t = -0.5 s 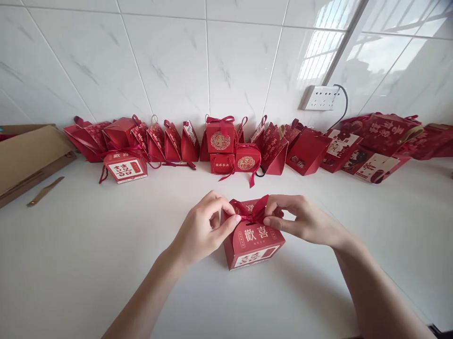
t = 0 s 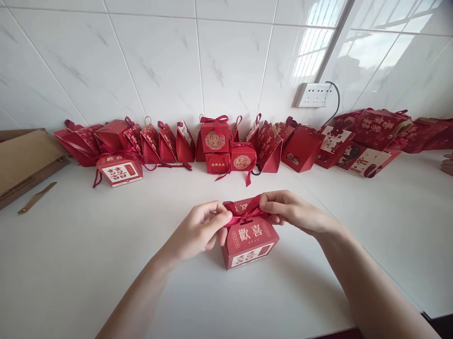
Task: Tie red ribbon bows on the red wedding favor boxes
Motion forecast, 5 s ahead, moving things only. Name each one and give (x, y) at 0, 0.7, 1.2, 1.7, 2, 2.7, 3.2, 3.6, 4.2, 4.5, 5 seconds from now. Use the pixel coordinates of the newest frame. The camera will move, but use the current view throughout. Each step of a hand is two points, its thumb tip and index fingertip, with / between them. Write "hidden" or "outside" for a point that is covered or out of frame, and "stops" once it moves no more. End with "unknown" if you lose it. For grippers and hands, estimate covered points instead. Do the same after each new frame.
right hand: (257, 206)/(270, 216) (263, 217)/(282, 223) (269, 236)/(266, 227) (263, 224)/(271, 222) (269, 224)/(263, 215) (265, 226)/(279, 226) (264, 225)/(273, 230) (257, 207)/(259, 211) (256, 202)/(249, 201) (257, 200)/(253, 204) (256, 201)/(254, 210)

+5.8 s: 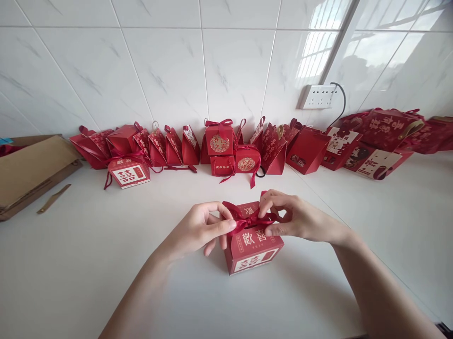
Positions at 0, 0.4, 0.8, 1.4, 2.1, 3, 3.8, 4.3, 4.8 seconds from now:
red favor box with red ribbon bow: (253, 239) (252, 239) (252, 239) (247, 237) (250, 240) (232, 235) (247, 239) (252, 234) (252, 237)
left hand: (239, 223)/(230, 229) (239, 226)/(228, 235) (238, 226)/(224, 241) (231, 227)/(219, 237) (226, 238)/(213, 242) (209, 196)/(203, 183) (242, 226)/(247, 222) (244, 222)/(251, 220) (243, 226)/(253, 219)
right hand: (263, 231)/(263, 220) (263, 214)/(268, 221) (264, 226)/(287, 228) (266, 214)/(283, 222) (273, 223)/(283, 226) (275, 188)/(267, 207) (259, 319)/(220, 326) (247, 265)/(234, 321) (278, 236)/(299, 253)

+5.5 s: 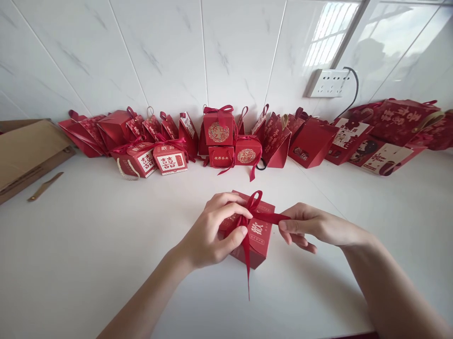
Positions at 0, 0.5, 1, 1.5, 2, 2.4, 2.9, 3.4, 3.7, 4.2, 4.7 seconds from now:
red favor box with red ribbon bow: (251, 231) (251, 230) (252, 232) (250, 244) (250, 243) (250, 237) stops
left hand: (244, 229)/(251, 222) (245, 237)/(253, 218) (243, 216)/(241, 220) (236, 216)/(233, 210) (224, 210)/(227, 207) (224, 206)/(222, 204) (228, 218)/(225, 225) (231, 223)/(219, 235) (230, 223)/(221, 226) (227, 215)/(230, 209) (229, 210)/(219, 223)
right hand: (276, 225)/(290, 244) (296, 225)/(320, 238) (278, 205)/(262, 188) (270, 242)/(259, 212) (268, 209)/(281, 228) (269, 204)/(287, 223) (266, 207)/(284, 225) (265, 208)/(283, 226) (268, 205)/(274, 219) (274, 208)/(268, 214) (266, 208)/(278, 220)

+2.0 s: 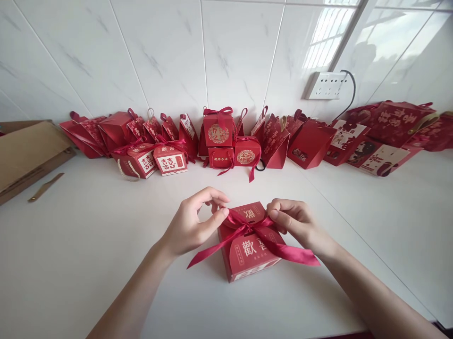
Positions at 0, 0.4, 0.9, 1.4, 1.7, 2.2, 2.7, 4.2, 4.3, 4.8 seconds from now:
red favor box with red ribbon bow: (250, 243) (249, 237) (248, 237) (247, 237) (248, 236) (248, 237) (248, 236) (240, 240) (240, 241) (235, 253)
left hand: (224, 210)/(227, 207) (224, 206)/(222, 204) (228, 218)/(225, 225) (231, 223)/(219, 234) (229, 222)/(221, 226) (226, 215)/(229, 209) (229, 210)/(219, 223) (229, 213)/(220, 232) (226, 213)/(218, 232) (228, 224)/(225, 241)
right hand: (267, 209)/(280, 227) (268, 204)/(285, 222) (265, 207)/(282, 225) (264, 208)/(282, 226) (267, 205)/(273, 218) (273, 207)/(267, 214) (265, 208)/(276, 220) (245, 221)/(237, 218) (244, 221)/(235, 220) unknown

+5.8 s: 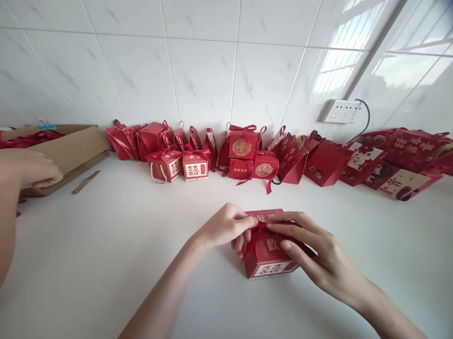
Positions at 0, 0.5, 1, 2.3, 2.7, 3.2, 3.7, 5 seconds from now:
red favor box with red ribbon bow: (269, 246) (274, 242) (276, 238) (277, 241) (273, 242) (276, 239) (271, 238) (280, 237)
left hand: (256, 222)/(247, 243) (261, 218)/(247, 243) (260, 218)/(245, 244) (261, 230)/(245, 254) (254, 228)/(241, 255) (259, 225)/(244, 254) (257, 228)/(241, 249) (262, 249)/(282, 243)
right hand: (286, 243)/(270, 224) (292, 206)/(310, 243) (291, 216)/(316, 246) (292, 218)/(305, 235) (290, 217)/(304, 233) (303, 221)/(302, 222) (283, 242)/(280, 247) unknown

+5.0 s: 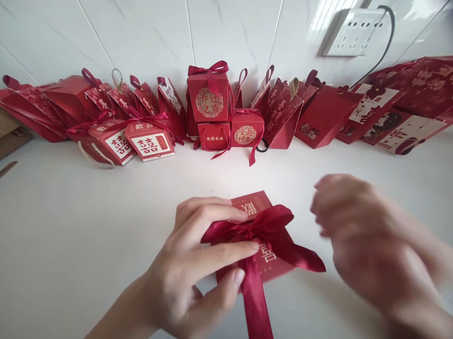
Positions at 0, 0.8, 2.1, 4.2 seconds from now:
red favor box with red ribbon bow: (255, 241) (246, 244) (236, 218) hidden
left hand: (227, 264)/(257, 253) (217, 211)/(195, 260) (203, 214)/(186, 249) unknown

